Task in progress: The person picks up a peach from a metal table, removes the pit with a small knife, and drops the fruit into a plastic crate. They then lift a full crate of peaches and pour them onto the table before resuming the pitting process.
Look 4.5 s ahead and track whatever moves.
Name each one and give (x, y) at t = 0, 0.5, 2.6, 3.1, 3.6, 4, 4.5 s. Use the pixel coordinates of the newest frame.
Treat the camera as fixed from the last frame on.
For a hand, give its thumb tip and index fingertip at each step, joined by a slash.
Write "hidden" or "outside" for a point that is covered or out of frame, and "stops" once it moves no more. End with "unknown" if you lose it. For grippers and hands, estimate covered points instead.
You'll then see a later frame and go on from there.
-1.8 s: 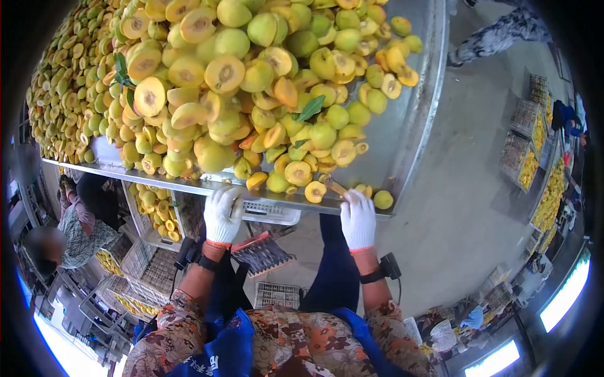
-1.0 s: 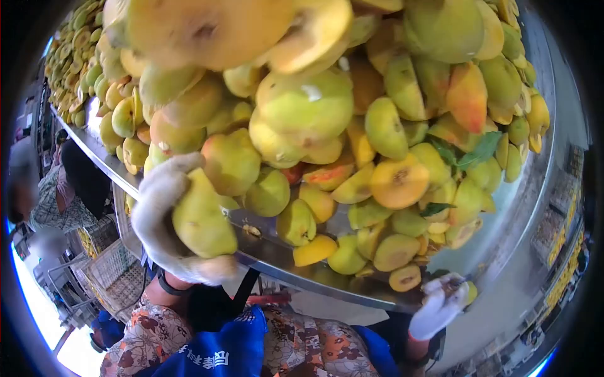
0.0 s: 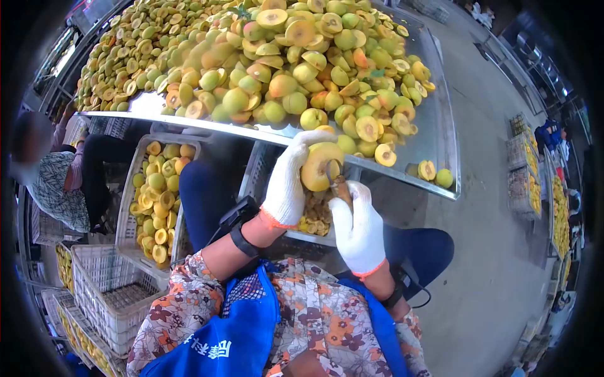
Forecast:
small wooden-handled pitting knife: (340, 187) (323, 201) (317, 196) (306, 194) (288, 171) (297, 180) (307, 186)
yellow-green peach half: (321, 167) (314, 174) (169, 173) hidden hidden hidden hidden
yellow-green peach half: (273, 112) (273, 112) (273, 112) (224, 97) (260, 146) (274, 154) (298, 155)
left hand: (303, 148)/(331, 140) (300, 172)/(319, 156) (161, 169)/(155, 163) (243, 109)/(236, 89) (253, 140)/(273, 135) (278, 157)/(283, 146) (293, 164)/(299, 153)
right hand: (331, 205)/(347, 183) (319, 218)/(325, 199) (324, 202)/(317, 208) (308, 204)/(307, 202) (283, 187)/(294, 168) (291, 200)/(292, 189) (310, 192)/(302, 189)

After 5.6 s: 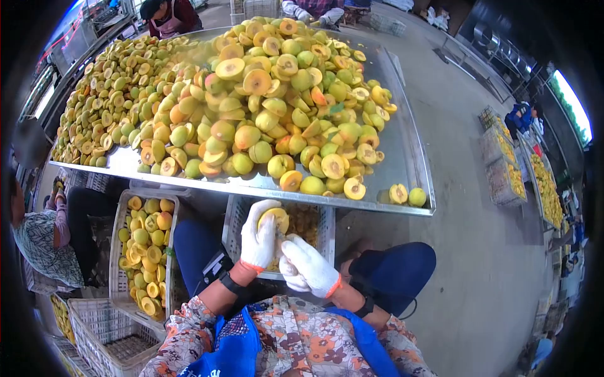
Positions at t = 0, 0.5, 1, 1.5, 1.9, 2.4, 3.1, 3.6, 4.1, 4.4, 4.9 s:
small wooden-handled pitting knife: (283, 239) (282, 240) (281, 236) (277, 235) (290, 248) (290, 243) (280, 230) (277, 239) (275, 245) (259, 244) (285, 252)
yellow-green peach half: (274, 222) (287, 220) (267, 203) (278, 218) (226, 198) hidden hidden hidden hidden hidden hidden
yellow-green peach half: hidden hidden hidden (242, 132) (242, 132) (250, 130) (264, 215) (270, 218) (271, 220) (258, 228) hidden
left hand: (269, 214)/(273, 204) (274, 208)/(289, 204) (241, 185)/(269, 188) (265, 204)/(281, 206) (218, 191)/(223, 180) (254, 138)/(254, 114) (253, 198)/(269, 195) (264, 205)/(278, 211) (266, 206)/(282, 215) (251, 210)/(274, 221) (200, 173)/(194, 152)
right hand: (287, 244)/(289, 256) (294, 237)/(278, 251) (285, 250)/(280, 251) (281, 257)/(276, 246) (290, 263)/(292, 252) (292, 259)/(294, 247) (277, 242)/(282, 226) (278, 257)/(273, 248) (286, 241)/(274, 251) (276, 245)/(262, 261) (290, 261)/(287, 262)

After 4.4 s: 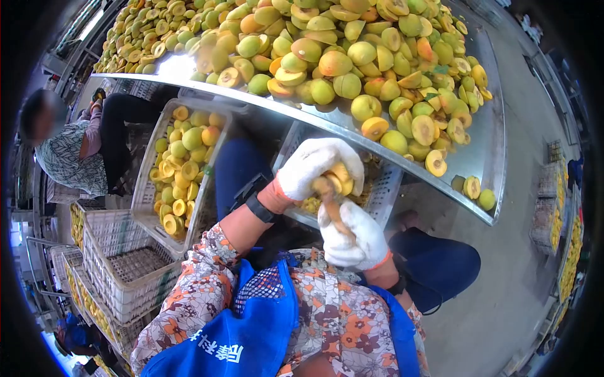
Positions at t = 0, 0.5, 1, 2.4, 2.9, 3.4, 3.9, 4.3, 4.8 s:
small wooden-handled pitting knife: (327, 196) (345, 208) (370, 187) (370, 191) (363, 195) (367, 189) (355, 205) (354, 210) (353, 203)
orange-blushed peach half: (335, 64) (335, 64) (338, 111) (355, 171) (356, 177) (358, 166) (356, 182) stops
left hand: (336, 153)/(355, 173) (271, 88)/(270, 62) (331, 100)/(341, 90) (344, 164)/(353, 143) (354, 158)/(356, 154) (367, 168)/(367, 149) (367, 178)/(364, 178) (359, 174)/(362, 173) (360, 176)/(369, 171)
right hand: (347, 203)/(324, 218) (348, 221)/(342, 219) (363, 205)/(371, 189) (357, 205)/(369, 190) (356, 216)/(354, 206) (354, 211)/(357, 197) (357, 211)/(351, 217) (365, 208)/(362, 222) (363, 201)/(360, 215)

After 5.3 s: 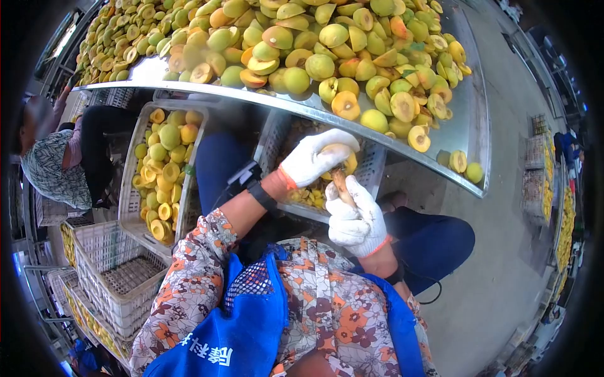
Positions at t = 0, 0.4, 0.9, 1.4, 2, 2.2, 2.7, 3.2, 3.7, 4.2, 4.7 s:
small wooden-handled pitting knife: (340, 183) (330, 179) (335, 185) (354, 178) (374, 145) (388, 145) (407, 134) (355, 171) (360, 174) (350, 186) (325, 196)
orange-blushed peach half: (339, 159) (333, 158) (181, 116) hidden hidden hidden hidden hidden hidden hidden hidden
green peach half: (320, 66) (320, 66) (320, 66) (311, 65) (342, 140) (342, 150) (336, 134) (342, 143) (351, 149) (354, 163) (332, 174)
green peach half: hidden hidden hidden hidden (352, 143) (363, 150) (405, 106) stops
left hand: (345, 154)/(354, 150) (331, 144)/(346, 148) (182, 106)/(173, 92) (313, 78)/(314, 50) (350, 168)/(343, 113) (347, 182)/(351, 124) (328, 124)/(344, 112) (340, 151)/(351, 121) (348, 160)/(362, 130) (350, 147)/(360, 152) (331, 166)/(348, 175)
right hand: (352, 178)/(338, 190) (344, 179)/(327, 193) (344, 191)/(335, 201) (357, 188)/(350, 195) (350, 162)/(369, 142) (360, 159)/(375, 136) (386, 141)/(399, 132) (340, 186)/(356, 167) (349, 193)/(342, 184) (346, 194)/(340, 197) (334, 200)/(323, 220)

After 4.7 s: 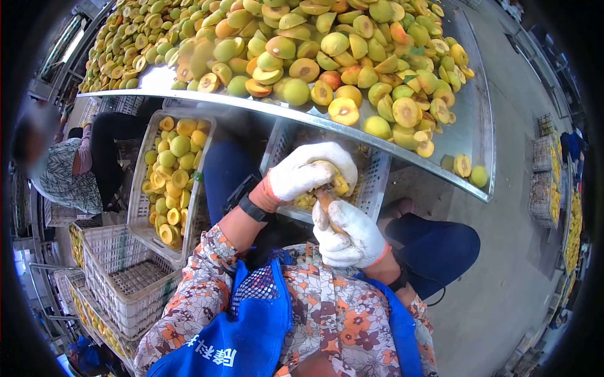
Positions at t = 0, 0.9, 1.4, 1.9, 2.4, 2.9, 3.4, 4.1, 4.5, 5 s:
small wooden-handled pitting knife: (326, 201) (343, 199) (340, 177) (334, 187) (332, 186) (358, 199) (315, 203) (359, 197) (472, 153) (455, 167)
green peach half: (295, 91) (297, 80) (318, 154) (320, 161) (338, 161) (370, 180) (340, 194) (164, 125) hidden hidden
left hand: (330, 171)/(348, 180) (304, 91)/(298, 67) (295, 138)/(328, 132) (309, 168)/(330, 138) (331, 154)/(342, 148) (365, 165)/(375, 160) (325, 182)/(338, 180) (157, 124)/(148, 113) (397, 70)/(415, 59) (463, 95)/(472, 92)
right hand: (334, 204)/(323, 224) (337, 214)/(339, 210) (325, 193)/(336, 175) (319, 203)/(330, 181) (323, 199)/(333, 187) (369, 209)/(365, 230) (336, 216)/(330, 245) (360, 216)/(369, 205) (468, 158)/(473, 156) (459, 171)/(464, 158)

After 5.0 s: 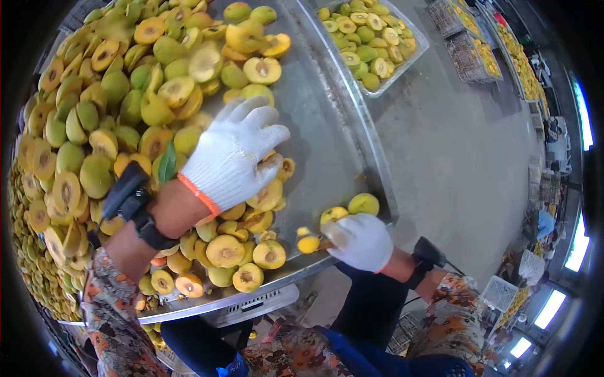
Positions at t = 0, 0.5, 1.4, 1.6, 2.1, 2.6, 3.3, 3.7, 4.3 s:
small wooden-handled pitting knife: (324, 242) (308, 231) (308, 231) (308, 231) (308, 231) (308, 231) hidden hidden hidden
white plastic crate with green stripe: (368, 42) (368, 42) (364, 37) (365, 34) (396, 23) outside outside outside outside
left hand: (269, 158)/(282, 136) (296, 110)/(300, 88) (293, 97)/(302, 77) (290, 99)/(302, 79) (297, 88)/(308, 72) (286, 96)/(294, 78) (295, 161)/(222, 90) (208, 162)/(188, 136) (353, 5)/outside
right hand: (330, 247)/(327, 232) (361, 154)/(366, 139) (331, 66)/(328, 62) (336, 73)/(333, 66) (421, 100)/(407, 83) (513, 83)/(491, 52) (263, 134)/(279, 128) unknown

